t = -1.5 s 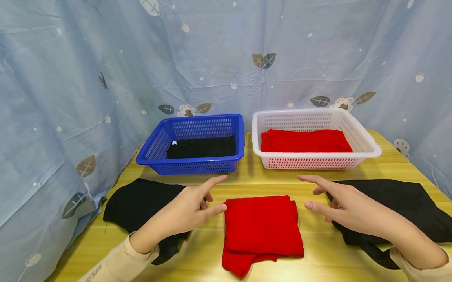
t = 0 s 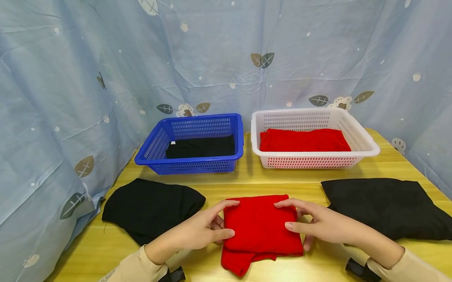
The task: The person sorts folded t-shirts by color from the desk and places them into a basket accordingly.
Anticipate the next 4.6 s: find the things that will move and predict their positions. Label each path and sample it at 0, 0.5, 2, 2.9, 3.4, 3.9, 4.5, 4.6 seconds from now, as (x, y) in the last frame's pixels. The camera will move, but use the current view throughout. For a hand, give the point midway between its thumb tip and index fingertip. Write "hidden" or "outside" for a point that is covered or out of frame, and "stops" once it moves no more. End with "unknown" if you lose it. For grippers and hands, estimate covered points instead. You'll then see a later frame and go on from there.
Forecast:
folded red t-shirt: (261, 229) (261, 229) (265, 208) (274, 173) (284, 146) (292, 128) (296, 126) (297, 126)
left hand: (235, 220) (238, 221) (241, 198) (249, 163) (259, 136) (270, 116) (276, 113) (278, 114)
right hand: (281, 218) (274, 221) (281, 199) (291, 166) (299, 138) (306, 118) (310, 114) (310, 115)

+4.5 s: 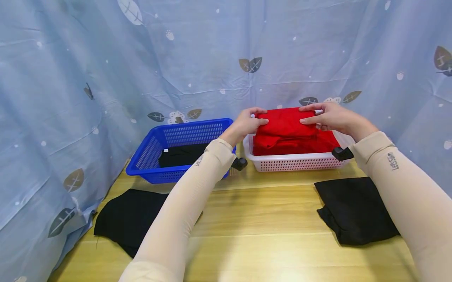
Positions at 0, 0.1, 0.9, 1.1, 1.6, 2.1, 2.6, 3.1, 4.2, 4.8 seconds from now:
folded red t-shirt: (285, 129) (286, 130) (290, 141) stops
thick folded black t-shirt: (362, 211) (362, 211) (362, 211) (362, 211) (362, 211) (362, 211) (362, 211) (362, 211) (362, 211) (385, 222)
left hand: (266, 117) (268, 118) (274, 124) (276, 125) (274, 125) (274, 127) (284, 135) (304, 162) (334, 207) (336, 212)
right hand: (299, 116) (299, 117) (302, 114) (300, 114) (296, 114) (297, 116) (309, 120) (333, 139) (389, 175) (400, 196)

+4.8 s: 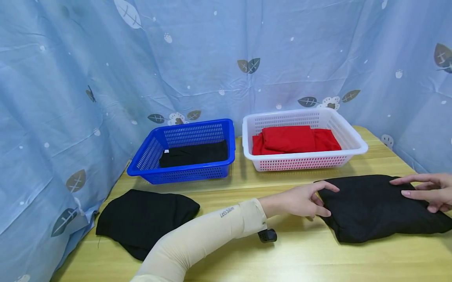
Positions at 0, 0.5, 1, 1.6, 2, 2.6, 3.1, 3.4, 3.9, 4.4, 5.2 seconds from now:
thick folded black t-shirt: (378, 208) (373, 211) (359, 212) (327, 210) (311, 208) (293, 208) (282, 211) (278, 209) (270, 206) (261, 198) (234, 173)
left hand: (333, 205) (333, 205) (323, 205) (298, 200) (284, 200) (269, 202) (261, 206) (256, 203) (248, 199) (239, 191) (210, 165)
right hand: (394, 188) (386, 191) (371, 198) (344, 198) (327, 198) (308, 201) (297, 203) (292, 203) (286, 200) (279, 192) (256, 165)

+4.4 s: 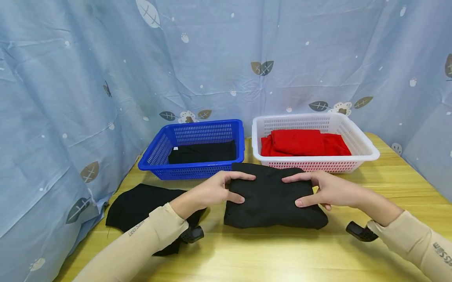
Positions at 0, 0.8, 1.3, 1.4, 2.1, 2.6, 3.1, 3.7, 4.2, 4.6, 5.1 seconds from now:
thick folded black t-shirt: (273, 197) (248, 170) (225, 151) (220, 148) (200, 141) (199, 143) (204, 151) stops
left hand: (248, 190) (221, 163) (199, 144) (196, 141) (180, 130) (177, 133) (176, 135) (175, 137) (170, 144) (165, 152) (152, 168)
right hand: (289, 193) (266, 165) (243, 143) (238, 140) (213, 128) (210, 130) (212, 131) (209, 135) (205, 143) (203, 155) (201, 178)

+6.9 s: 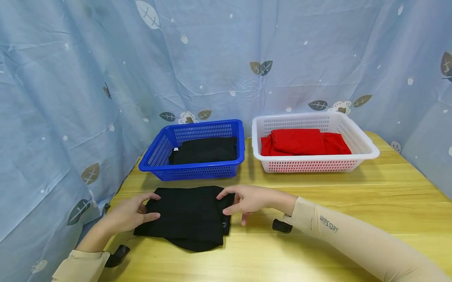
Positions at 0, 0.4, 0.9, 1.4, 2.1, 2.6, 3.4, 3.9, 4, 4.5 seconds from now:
folded black t-shirt with label: (186, 216) (210, 217) (230, 216) (225, 217) (224, 213) (220, 207) (210, 184) (201, 160) (199, 156) hidden
left hand: (158, 207) (177, 212) (191, 211) (194, 207) (197, 206) (194, 203) (178, 181) (169, 157) (169, 153) unknown
right hand: (219, 207) (242, 204) (263, 198) (255, 200) (247, 199) (246, 195) (240, 173) (230, 148) (227, 144) unknown

